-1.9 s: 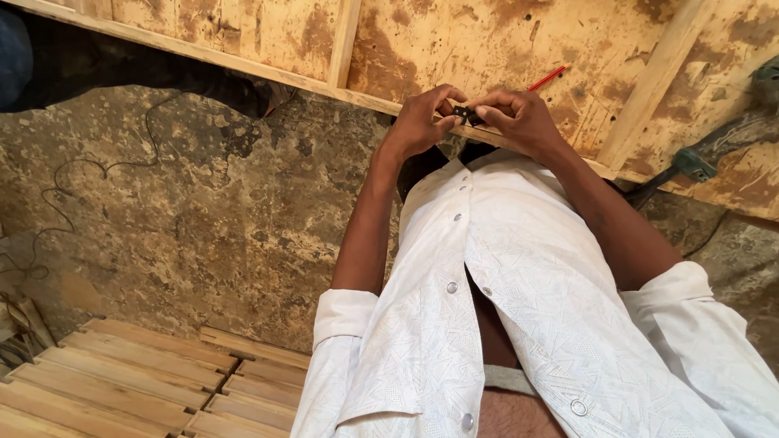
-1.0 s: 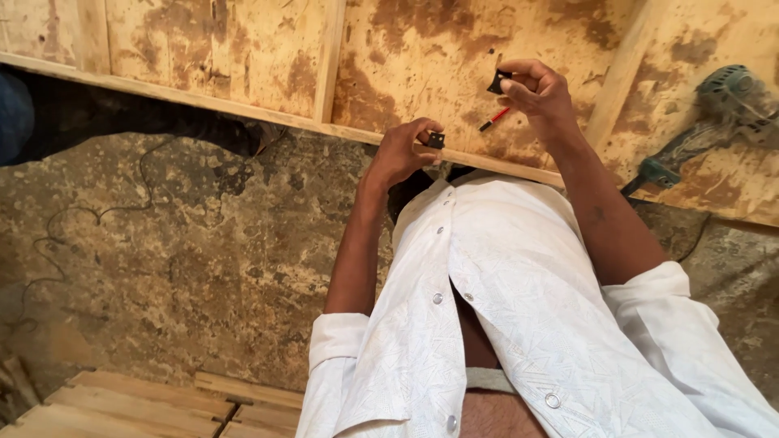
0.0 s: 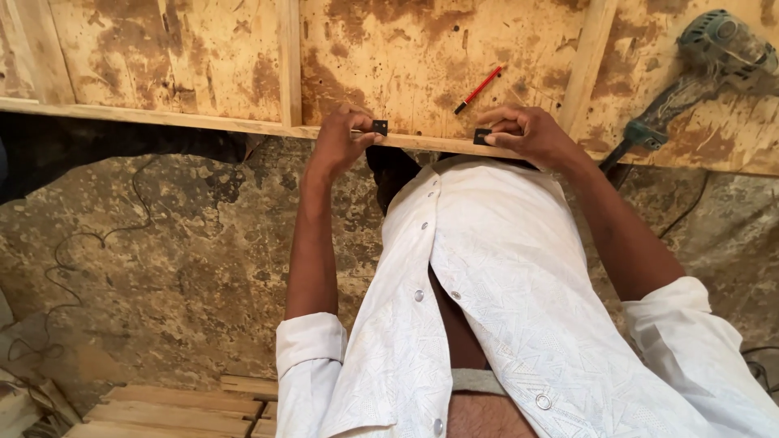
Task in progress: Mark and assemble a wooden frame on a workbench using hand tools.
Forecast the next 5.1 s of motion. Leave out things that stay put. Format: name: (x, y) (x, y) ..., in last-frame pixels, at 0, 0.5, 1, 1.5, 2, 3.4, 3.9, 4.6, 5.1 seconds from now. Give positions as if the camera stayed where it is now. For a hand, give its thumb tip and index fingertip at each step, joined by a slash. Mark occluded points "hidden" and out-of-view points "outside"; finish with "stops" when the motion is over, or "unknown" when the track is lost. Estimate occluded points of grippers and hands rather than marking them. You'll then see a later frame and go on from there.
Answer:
small black metal bracket: (482, 136) (491, 133) (501, 124) (488, 125) (486, 121) (493, 139) stops
left hand: (380, 141)/(374, 131) (380, 136)/(371, 130) (379, 124)/(370, 115) (383, 129)/(383, 111) (385, 131)/(386, 113) (393, 152)/(389, 137) (399, 143)/(397, 130) (384, 138)/(394, 102) (381, 120)/(388, 101)
right hand: (488, 140)/(480, 123) (496, 137)/(485, 123) (498, 127)/(490, 114) (490, 131)/(486, 118) (487, 130)/(488, 112) (483, 153)/(490, 139) (489, 150)/(493, 141) (493, 150)/(500, 148) (497, 159)/(497, 143)

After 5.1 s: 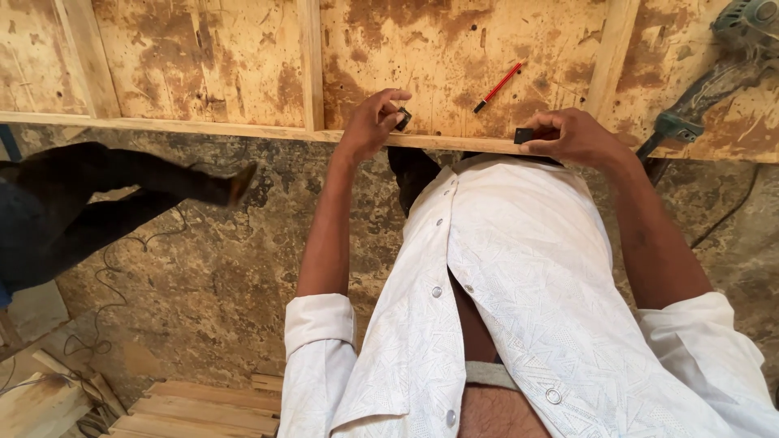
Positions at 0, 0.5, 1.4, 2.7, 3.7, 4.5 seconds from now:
small black metal bracket: (403, 119) (404, 121) (404, 127) (402, 130) (425, 111) (414, 111)
small black metal bracket: (523, 135) (523, 134) (524, 131) (525, 129) (546, 108) (549, 109)
left hand: (403, 120)/(410, 100) (403, 124)/(415, 115) (406, 138)/(411, 96) (403, 140)/(404, 104) (422, 120)/(428, 88) (413, 119)/(419, 85)
right hand: (524, 152)/(524, 135) (524, 150)/(524, 137) (527, 146)/(522, 122) (531, 142)/(522, 118) (548, 121)/(549, 99) (552, 120)/(555, 99)

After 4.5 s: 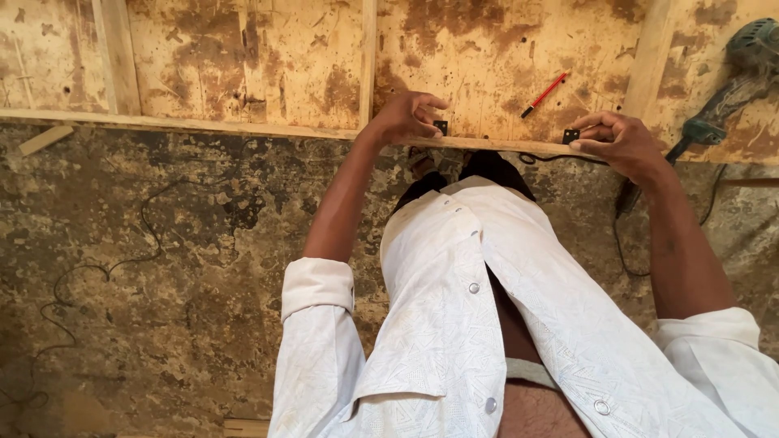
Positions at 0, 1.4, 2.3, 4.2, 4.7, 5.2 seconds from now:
small black metal bracket: (441, 128) (434, 123) (429, 122) hidden (518, 152) (403, 145)
small black metal bracket: (571, 136) (570, 129) (565, 124) hidden hidden (524, 141)
left hand: (439, 135)/(446, 104) (431, 132)/(437, 115) (426, 129)/(430, 114) (497, 151)/(504, 139) (520, 157)/(529, 150) (403, 155)/(406, 143)

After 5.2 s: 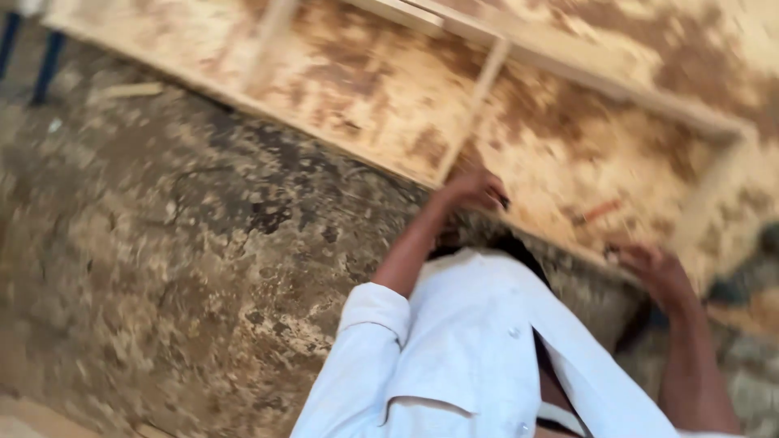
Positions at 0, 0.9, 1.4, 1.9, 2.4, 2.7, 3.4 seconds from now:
small black metal bracket: (504, 202) (523, 202) (522, 194) (522, 194) (517, 199) (515, 200) (496, 204)
small black metal bracket: (611, 251) (629, 264) (633, 256) (630, 256) (627, 259) (622, 260) (600, 265)
left hand: (501, 210)/(507, 201) (523, 205)/(525, 197) (518, 202)/(525, 188) (515, 204)/(524, 191) (514, 211)/(519, 199) (510, 221)/(521, 198) (490, 224)/(503, 196)
right hand: (626, 256)/(617, 245) (630, 272)/(631, 260) (633, 263)/(634, 251) (631, 264)/(633, 251) (626, 267)/(629, 253) (618, 273)/(626, 248) (593, 282)/(601, 256)

